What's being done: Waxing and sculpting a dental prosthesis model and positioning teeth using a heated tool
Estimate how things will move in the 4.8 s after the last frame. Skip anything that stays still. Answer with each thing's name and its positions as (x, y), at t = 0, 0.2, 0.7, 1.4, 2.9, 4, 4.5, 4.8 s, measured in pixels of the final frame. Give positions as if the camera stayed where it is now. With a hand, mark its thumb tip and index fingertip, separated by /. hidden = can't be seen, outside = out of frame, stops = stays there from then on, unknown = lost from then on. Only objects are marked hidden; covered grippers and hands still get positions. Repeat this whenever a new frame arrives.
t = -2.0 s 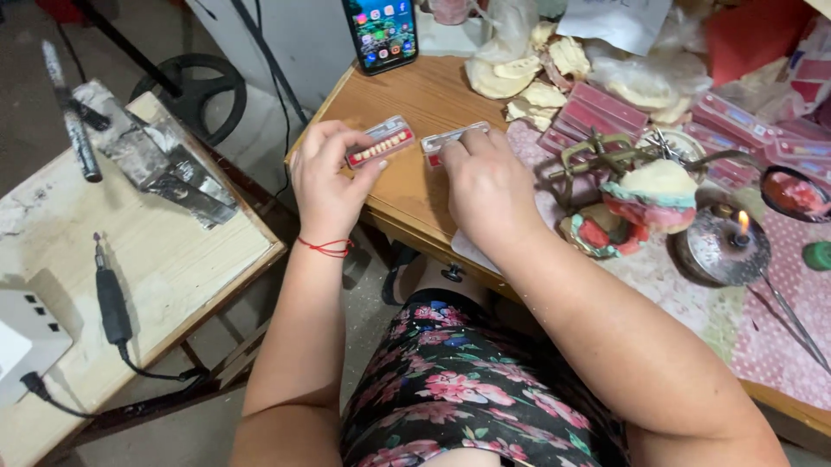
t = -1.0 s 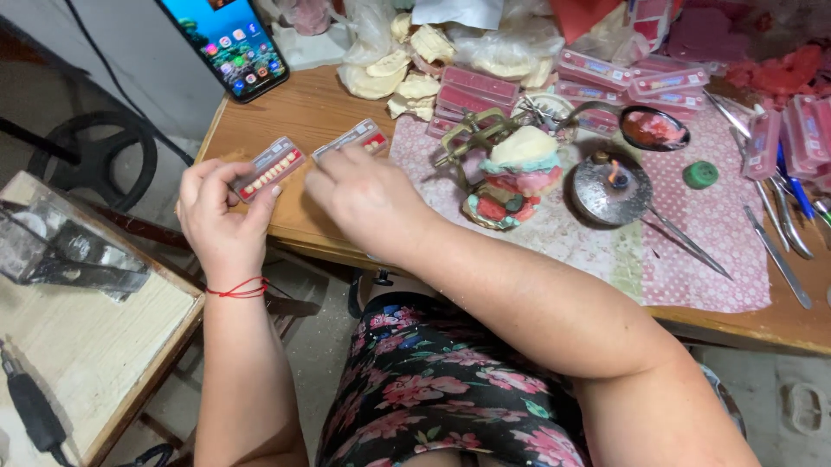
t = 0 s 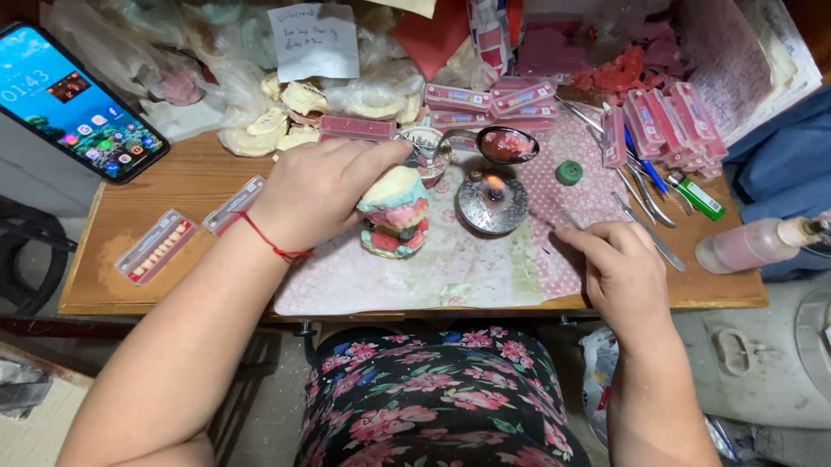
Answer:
dental model on hinged articulator: (393, 208) (400, 204) (448, 250) (442, 267) (450, 271) stops
double-ended metal wax spatula: (548, 224) (548, 238) (563, 204) (556, 203) (502, 250) (480, 249) (474, 248) (473, 250)
left hand: (378, 189)/(402, 148) (395, 189)/(411, 144) (453, 227)/(447, 169) (442, 232)/(442, 196) (468, 249)/(436, 211) (463, 244)/(436, 212) (458, 234)/(437, 208) (451, 237)/(439, 204)
right hand: (587, 241)/(562, 238) (546, 255)/(559, 221) (559, 197)/(552, 193) (556, 205)/(548, 198) (496, 246)/(485, 250) (480, 252)/(474, 253) stops

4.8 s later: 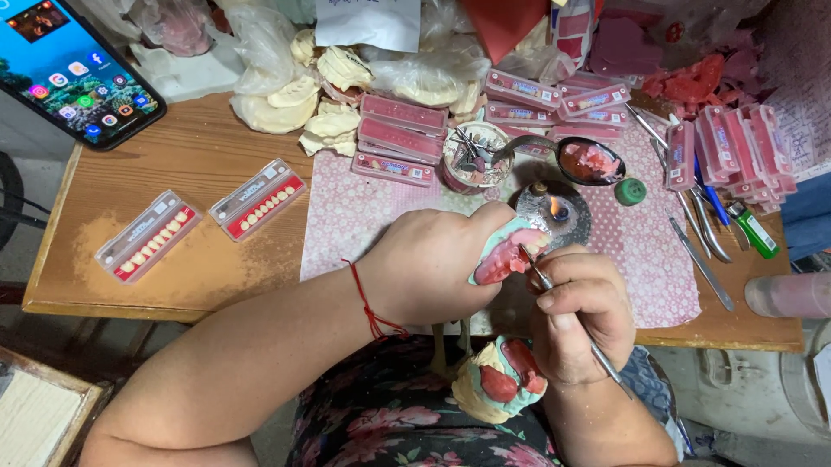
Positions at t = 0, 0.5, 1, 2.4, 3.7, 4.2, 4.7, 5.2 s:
double-ended metal wax spatula: (578, 324) (581, 322) (588, 310) (570, 324) (717, 219) (686, 208) (680, 199) (677, 197)
left hand: (511, 273)/(497, 230) (508, 279)/(499, 231) (509, 274)/(497, 230) (497, 280)/(503, 229) (491, 279)/(492, 226) stops
right hand: (556, 308)/(545, 305) (560, 316)/(548, 310) (575, 310)/(564, 305) (502, 294)/(530, 304) (699, 199)/(684, 184) (692, 200)/(665, 189) (705, 187)/(655, 174) (704, 188)/(659, 173)

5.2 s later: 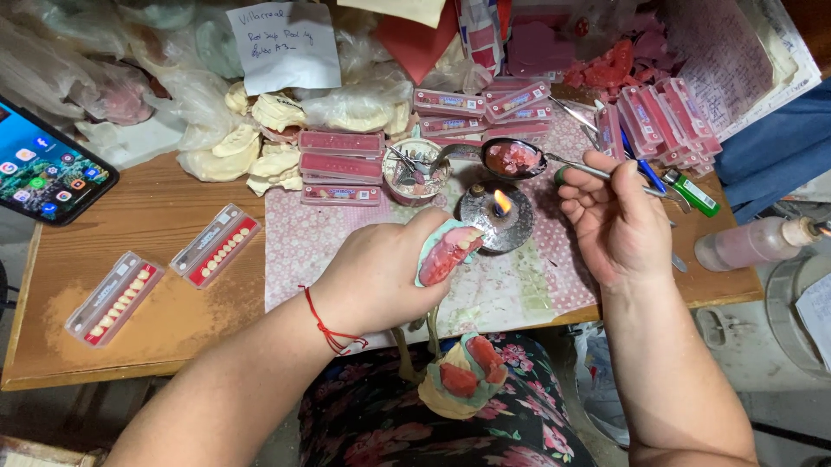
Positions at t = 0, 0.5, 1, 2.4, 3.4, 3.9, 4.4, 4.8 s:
double-ended metal wax spatula: (606, 176) (618, 189) (630, 191) (596, 247) (576, 236) stops
plastic alcohol torch bottle: (754, 243) (754, 243) (754, 243) (754, 243) (766, 249) (528, 299) (501, 299) (505, 297)
left hand: (447, 279)/(444, 232) (449, 275)/(440, 236) (447, 277)/(443, 229) (450, 284)/(450, 245) (453, 293)/(457, 234) (447, 295)/(461, 228) stops
right hand: (627, 165)/(588, 157) (612, 183)/(591, 167) (628, 182)/(604, 169) (597, 261)/(588, 202) (719, 248)/(788, 247) (486, 321)/(549, 272) (472, 327)/(517, 274) (477, 328)/(518, 276)

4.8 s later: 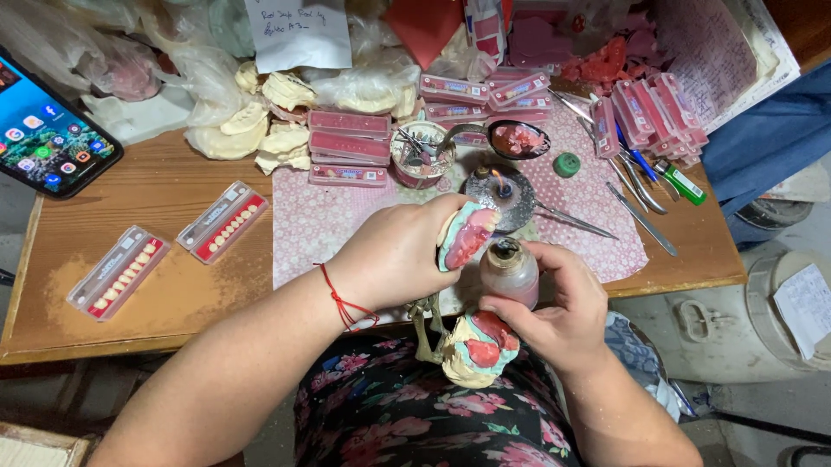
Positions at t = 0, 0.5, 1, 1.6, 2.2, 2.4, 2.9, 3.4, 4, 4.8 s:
plastic alcohol torch bottle: (509, 271) (522, 273) (761, 238) (748, 229) stops
flat metal scalpel: (641, 217) (641, 217) (641, 217) (632, 204) (636, 209) (590, 241) (504, 247) (503, 243) (498, 242) (494, 237)
left hand: (454, 268)/(472, 204) (455, 270)/(473, 204) (450, 265)/(458, 220) (450, 261)/(449, 227) (461, 253)/(446, 232) (462, 255)/(449, 230) (469, 260)/(447, 232) (469, 255)/(448, 231) (470, 255)/(446, 229) (463, 258)/(445, 224)
right hand: (482, 302)/(522, 250) (499, 305)/(535, 252) (739, 242)/(783, 226) (650, 220)/(651, 214) (651, 231)/(643, 216) (601, 257)/(592, 231) (500, 263)/(535, 282) (511, 254)/(540, 284) (503, 257)/(533, 290) (485, 252)/(525, 278)

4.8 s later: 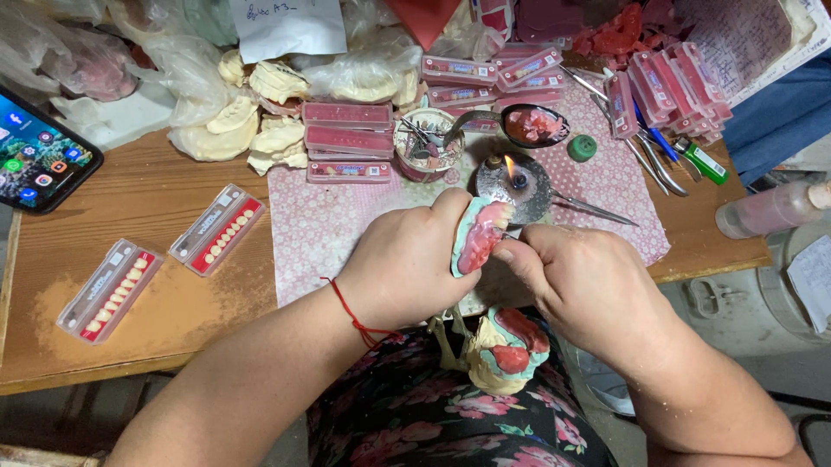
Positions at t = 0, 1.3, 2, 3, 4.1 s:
flat metal scalpel: (512, 235) (510, 232) (508, 234) (511, 237) (508, 279)
left hand: (478, 258)/(458, 223) (478, 255)/(456, 220) (481, 254)/(458, 220) (485, 252)/(458, 221) (473, 265)/(476, 214)
right hand: (502, 251)/(546, 276) (502, 249)/(539, 274) (499, 248)/(541, 267) (502, 253)/(547, 272) (507, 277)/(546, 303)

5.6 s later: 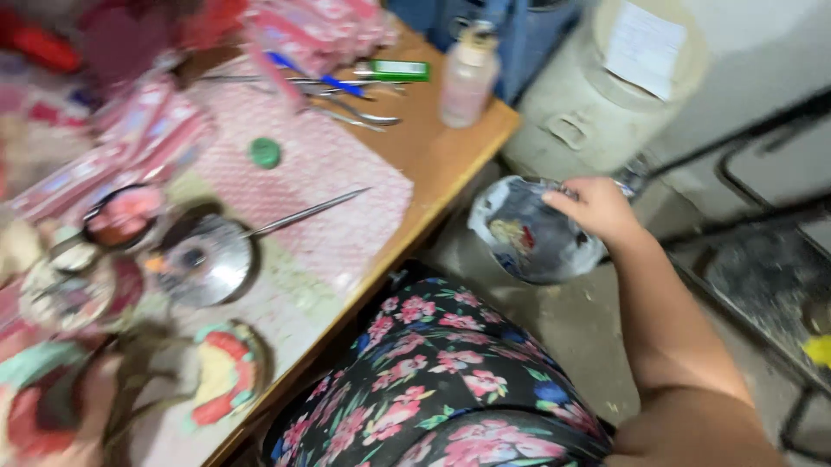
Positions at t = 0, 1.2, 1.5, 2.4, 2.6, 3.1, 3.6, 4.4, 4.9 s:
dental model on hinged articulator: hidden (187, 417) (205, 408) (176, 394) (161, 407) (130, 408) stops
small waste bin with plastic liner: (535, 231) (460, 279) stops
right hand: (549, 194)/(571, 207) (259, 448)/(177, 327) (252, 432)/(186, 331) (235, 393)/(143, 339) (249, 373)/(150, 341) outside outside outside outside

